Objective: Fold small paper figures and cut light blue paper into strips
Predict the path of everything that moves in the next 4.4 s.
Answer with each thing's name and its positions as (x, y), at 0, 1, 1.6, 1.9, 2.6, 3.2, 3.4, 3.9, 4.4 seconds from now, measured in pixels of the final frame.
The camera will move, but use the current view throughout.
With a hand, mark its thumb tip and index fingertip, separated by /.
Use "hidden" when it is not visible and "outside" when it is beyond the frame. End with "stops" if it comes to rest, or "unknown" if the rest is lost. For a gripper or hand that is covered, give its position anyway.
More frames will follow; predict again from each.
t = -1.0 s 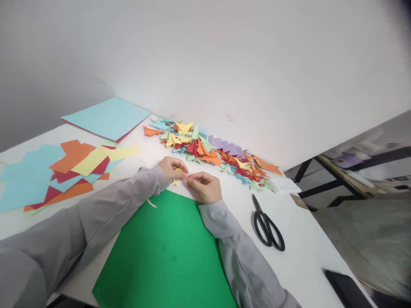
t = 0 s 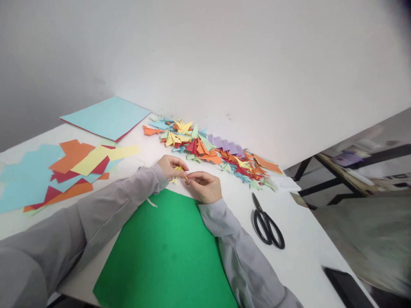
left hand: (188, 176)/(188, 169) (189, 177)/(189, 171) (191, 176)/(189, 170) (192, 175)/(189, 170) (189, 174)/(187, 168) (189, 174)/(187, 169) (190, 175)/(187, 169) (190, 176)/(189, 174) (190, 178)/(195, 176)
right hand: (186, 180)/(188, 177) (187, 178)/(190, 177) (188, 177)/(191, 176) (188, 177)/(193, 173) (187, 176)/(194, 171) (187, 177)/(192, 172) (187, 177)/(192, 172) (188, 177)/(194, 174) (192, 176)/(197, 172)

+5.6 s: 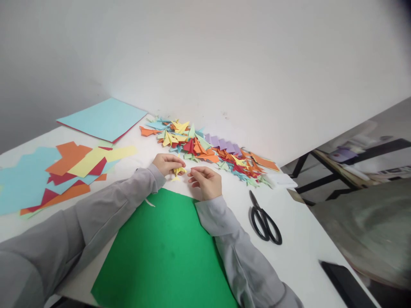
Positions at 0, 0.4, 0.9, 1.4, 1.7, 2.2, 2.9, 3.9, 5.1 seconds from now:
small yellow folded paper figure: (179, 172) (179, 172) (177, 174) (178, 174) (178, 174) (178, 173) (181, 173) (182, 170) (182, 163)
left hand: (185, 166)/(184, 164) (185, 167)/(184, 165) (186, 167)/(185, 169) (186, 168)/(187, 170) (186, 169)/(185, 170) (186, 167)/(185, 166) (186, 168)/(186, 164) (185, 173)/(185, 163) (181, 159)/(188, 156)
right hand: (191, 170)/(192, 170) (187, 174)/(186, 170) (184, 180)/(184, 175) (184, 177)/(187, 178) (184, 178)/(192, 173) (190, 171)/(189, 172) (184, 174)/(189, 171) (189, 171)/(189, 175) (185, 171)/(190, 173)

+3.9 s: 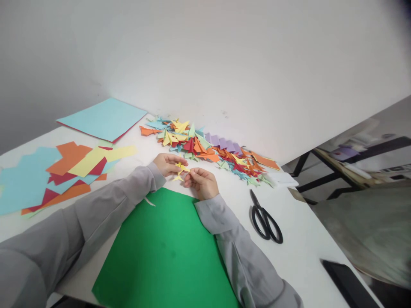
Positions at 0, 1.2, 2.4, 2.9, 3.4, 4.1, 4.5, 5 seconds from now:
small yellow folded paper figure: (182, 169) (183, 162) (191, 163) (194, 161) (193, 162) (190, 165) (192, 164) (188, 170)
left hand: (185, 172)/(186, 162) (181, 158)/(188, 155) (194, 176)/(187, 171) (189, 169)/(186, 169) (190, 172)/(186, 166) (189, 175)/(186, 173) (188, 165)/(180, 161) (190, 171)/(187, 166)
right hand: (189, 170)/(189, 174) (186, 171)/(190, 172) (196, 171)/(195, 172) (198, 170)/(197, 171) (198, 170)/(197, 172) (196, 172)/(195, 172) (196, 171)/(196, 172) (191, 174)/(191, 173)

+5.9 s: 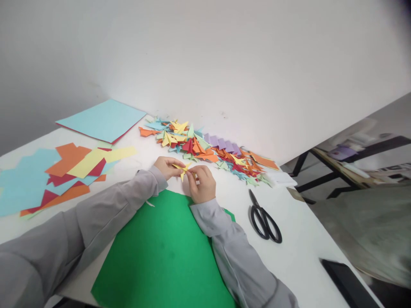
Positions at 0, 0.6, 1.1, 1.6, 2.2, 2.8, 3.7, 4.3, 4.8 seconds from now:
small yellow folded paper figure: (184, 170) (186, 172) (188, 173) (188, 174) (189, 171) (190, 172) (192, 173) (193, 182) (192, 181)
left hand: (186, 172)/(185, 167) (189, 172)/(186, 167) (190, 172)/(187, 168) (189, 172)/(187, 170) (189, 170)/(188, 168) (189, 171)/(187, 169) (190, 175)/(187, 171) (191, 183)/(188, 177) (190, 184)/(188, 176)
right hand: (189, 172)/(187, 173) (191, 170)/(190, 171) (191, 169)/(191, 170) (190, 169)/(189, 171) (193, 168)/(192, 169) (194, 169)/(192, 169) (208, 166)/(203, 166) (189, 172)/(191, 178) (189, 172)/(193, 178)

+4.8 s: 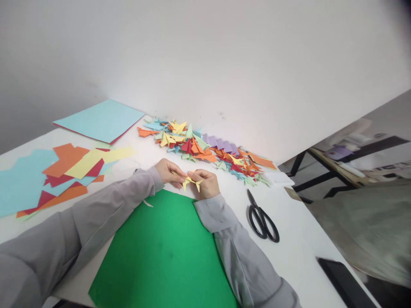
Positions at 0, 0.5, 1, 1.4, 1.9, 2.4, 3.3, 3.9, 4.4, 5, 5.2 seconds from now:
small yellow folded paper figure: (191, 181) (188, 169) (189, 170) (187, 170) (188, 173) (230, 163) hidden hidden hidden hidden hidden
left hand: (189, 184)/(187, 177) (186, 173)/(183, 168) (187, 173)/(184, 168) (187, 173)/(184, 169) (183, 169)/(184, 167) (179, 165)/(182, 163) (181, 165)/(181, 164) (186, 171)/(182, 170) (157, 147)/(159, 145) (115, 143)/(105, 140) (114, 144)/(106, 140)
right hand: (188, 172)/(192, 178) (201, 165)/(195, 168) (200, 165)/(196, 167) (188, 172)/(190, 171) (192, 172)/(195, 176) (224, 158)/(222, 163) (213, 171)/(213, 167) (203, 178)/(202, 177) stops

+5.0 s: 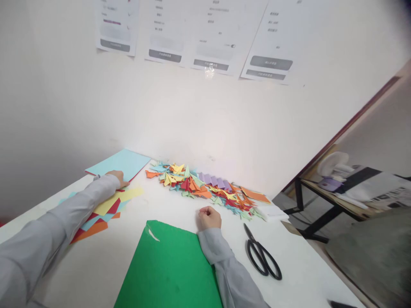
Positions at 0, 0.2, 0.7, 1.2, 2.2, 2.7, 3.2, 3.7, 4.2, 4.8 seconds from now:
light blue paper sheet: (121, 163) (121, 163) (121, 163) (123, 163) (123, 155) (176, 170) (215, 224) (201, 271) (178, 258) (182, 228)
left hand: (130, 184)/(122, 181) (130, 184)/(123, 181) (129, 184)/(122, 180) (128, 183)/(121, 181) (114, 162)/(111, 165) (169, 149)/(166, 155) (193, 230)/(192, 234) (169, 220)/(173, 213) (159, 240)/(167, 233) (161, 229)/(160, 230)
right hand: (202, 214)/(200, 213) (202, 214)/(200, 213) (202, 214)/(200, 213) (202, 215)/(200, 213) (202, 215)/(199, 213) (184, 215)/(199, 195) unknown

